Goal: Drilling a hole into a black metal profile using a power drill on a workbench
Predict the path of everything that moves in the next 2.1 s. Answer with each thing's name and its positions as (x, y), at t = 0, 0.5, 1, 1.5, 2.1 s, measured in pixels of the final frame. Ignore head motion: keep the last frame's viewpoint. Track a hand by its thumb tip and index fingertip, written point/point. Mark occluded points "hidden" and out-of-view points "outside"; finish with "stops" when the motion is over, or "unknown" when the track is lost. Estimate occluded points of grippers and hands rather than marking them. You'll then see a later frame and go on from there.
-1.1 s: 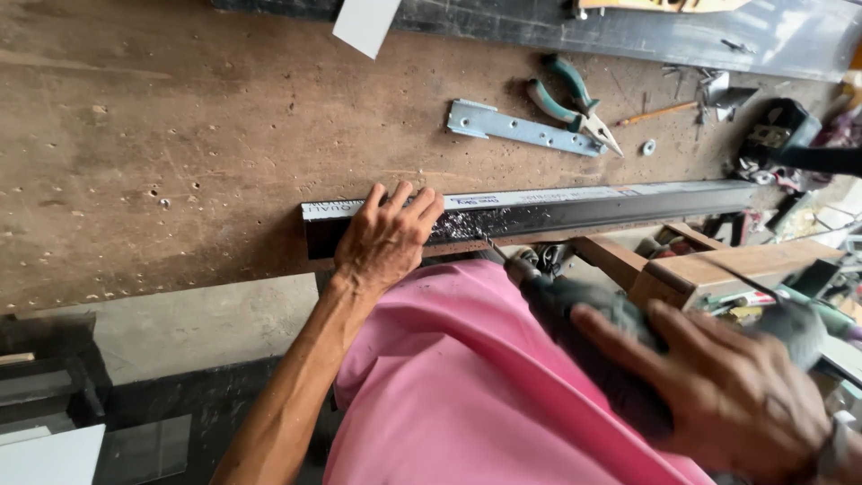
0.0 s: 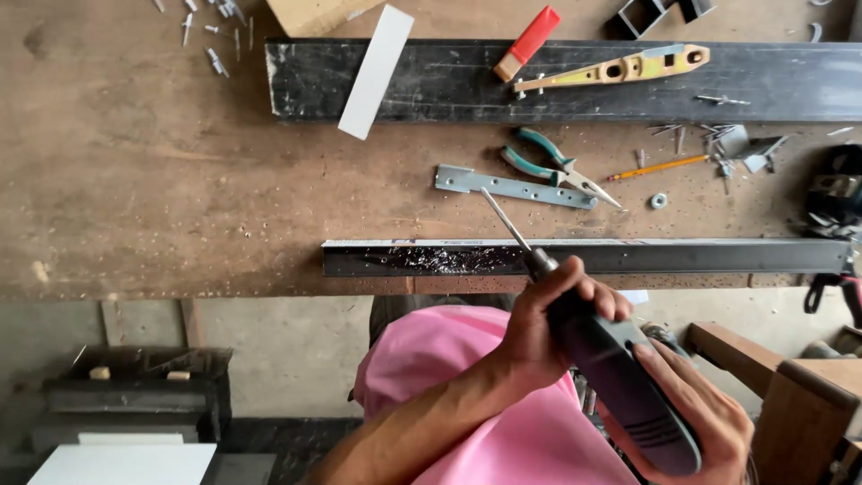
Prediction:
dark teal power drill: (613, 366) (600, 376) (554, 371) (542, 369) (524, 364)
left hand: (578, 262)/(586, 296) (529, 271)/(575, 304) (483, 287)/(458, 240) (483, 287)/(459, 238) (474, 285)/(454, 239)
right hand: (603, 406)/(644, 344) (587, 423)/(617, 341) (556, 423)/(566, 336) (543, 420)/(552, 334) (527, 411)/(531, 323)

